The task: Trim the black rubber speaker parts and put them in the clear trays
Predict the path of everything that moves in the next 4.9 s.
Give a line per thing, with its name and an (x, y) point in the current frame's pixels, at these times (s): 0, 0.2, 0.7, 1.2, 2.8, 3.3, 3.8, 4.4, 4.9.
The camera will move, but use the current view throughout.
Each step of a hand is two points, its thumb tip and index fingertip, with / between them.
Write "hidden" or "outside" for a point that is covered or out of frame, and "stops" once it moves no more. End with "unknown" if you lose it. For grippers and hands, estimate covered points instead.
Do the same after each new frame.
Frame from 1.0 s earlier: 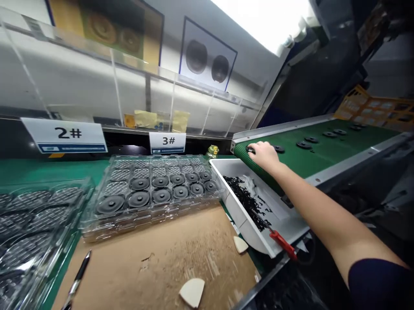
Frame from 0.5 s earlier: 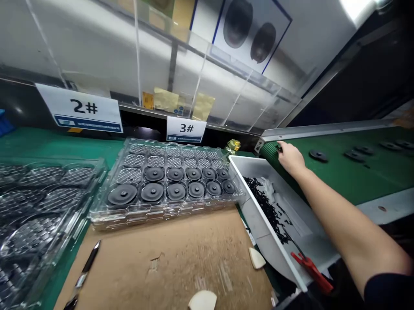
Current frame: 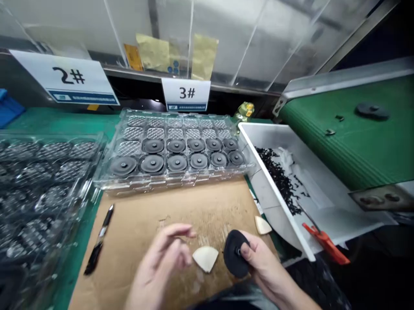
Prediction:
black rubber speaker disc: (237, 253) (221, 283) outside (155, 303) hidden outside (179, 301) outside outside
white wedge-shaped sponge: (206, 257) (206, 257) (206, 257) (203, 260) hidden (208, 260) outside (192, 284) (221, 264)
right hand: (241, 246)/(229, 251) (223, 282)/(211, 270) outside (207, 270)/(203, 248) outside (216, 261)/(204, 250) outside (226, 279)/(203, 279) (229, 269)/(219, 257)

